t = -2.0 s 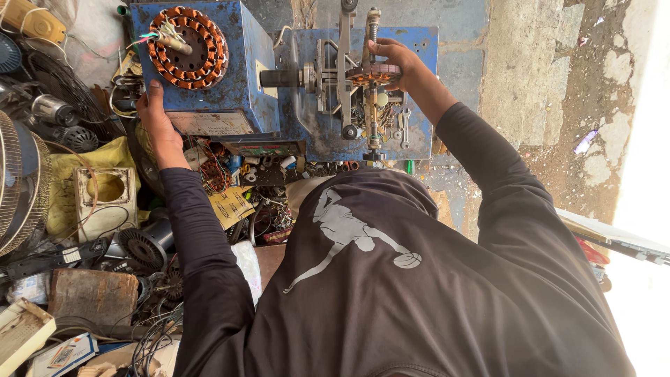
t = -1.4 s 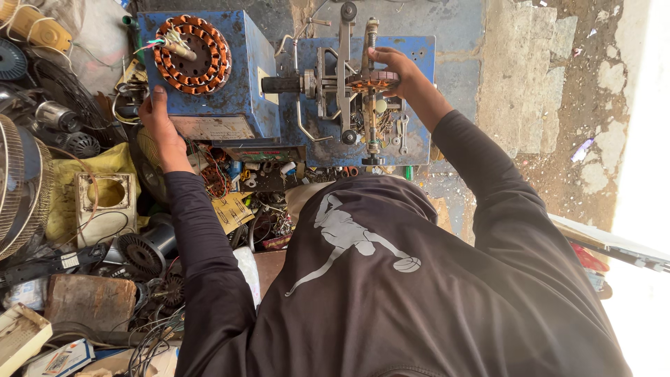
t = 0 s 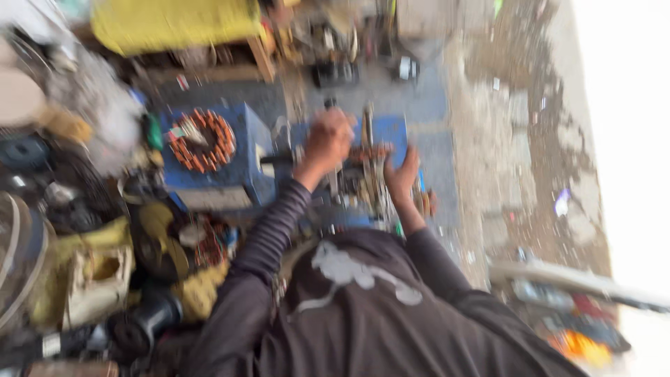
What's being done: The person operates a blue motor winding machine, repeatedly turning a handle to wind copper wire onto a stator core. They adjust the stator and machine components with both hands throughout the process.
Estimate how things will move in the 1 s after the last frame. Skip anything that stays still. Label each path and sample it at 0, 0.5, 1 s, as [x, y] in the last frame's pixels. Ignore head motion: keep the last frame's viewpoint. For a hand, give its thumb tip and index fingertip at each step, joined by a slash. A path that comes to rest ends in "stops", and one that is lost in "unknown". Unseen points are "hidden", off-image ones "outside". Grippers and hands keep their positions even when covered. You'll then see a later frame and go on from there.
left hand: [348, 135]/[349, 129] [361, 140]/[357, 141] [373, 142]/[370, 138]
right hand: [378, 159]/[392, 142] [400, 149]/[392, 147] [386, 157]/[384, 160]

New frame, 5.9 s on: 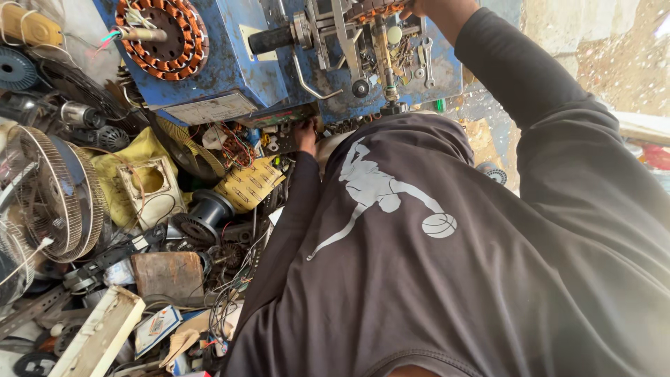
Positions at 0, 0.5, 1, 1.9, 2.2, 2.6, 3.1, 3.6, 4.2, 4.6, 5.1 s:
left hand: [309, 121]/[308, 118] [281, 114]/[277, 115] [139, 103]/[133, 97] [144, 87]/[149, 84] [144, 86]/[148, 83] [144, 84]/[147, 81] [143, 82]/[150, 76] [143, 81]/[147, 76] [142, 81]/[152, 74] stops

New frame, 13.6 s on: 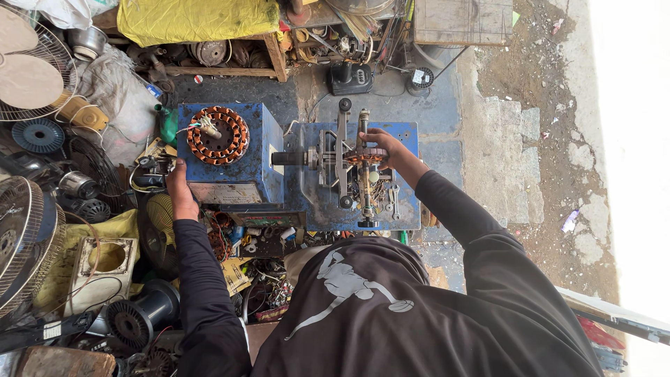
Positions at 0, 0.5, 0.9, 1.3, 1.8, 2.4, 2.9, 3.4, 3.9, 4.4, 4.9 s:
copper-wound stator core on a long shaft: [365, 156] [365, 156] [365, 155] [366, 155] [369, 156] [375, 140] [350, 154] [376, 161] [386, 160] [396, 163] [393, 153]
left hand: [180, 160]/[189, 166] [178, 161]/[187, 167] [177, 159]/[182, 173] [179, 159]/[187, 166] [181, 163]/[184, 158] [254, 120]/[251, 111] [260, 140]/[255, 133] [192, 160]/[190, 151] [323, 172]/[322, 168] [370, 154]/[376, 147] [366, 163]/[368, 159]
right hand: [361, 134]/[367, 130] [360, 133]/[366, 130] [361, 133]/[367, 129] [363, 133]/[368, 129] [366, 135]/[370, 129] [377, 122]/[379, 119] [364, 125]/[367, 127] [380, 172]/[396, 155] [376, 173]/[393, 152] [382, 175]/[399, 155] [386, 167]/[392, 154]

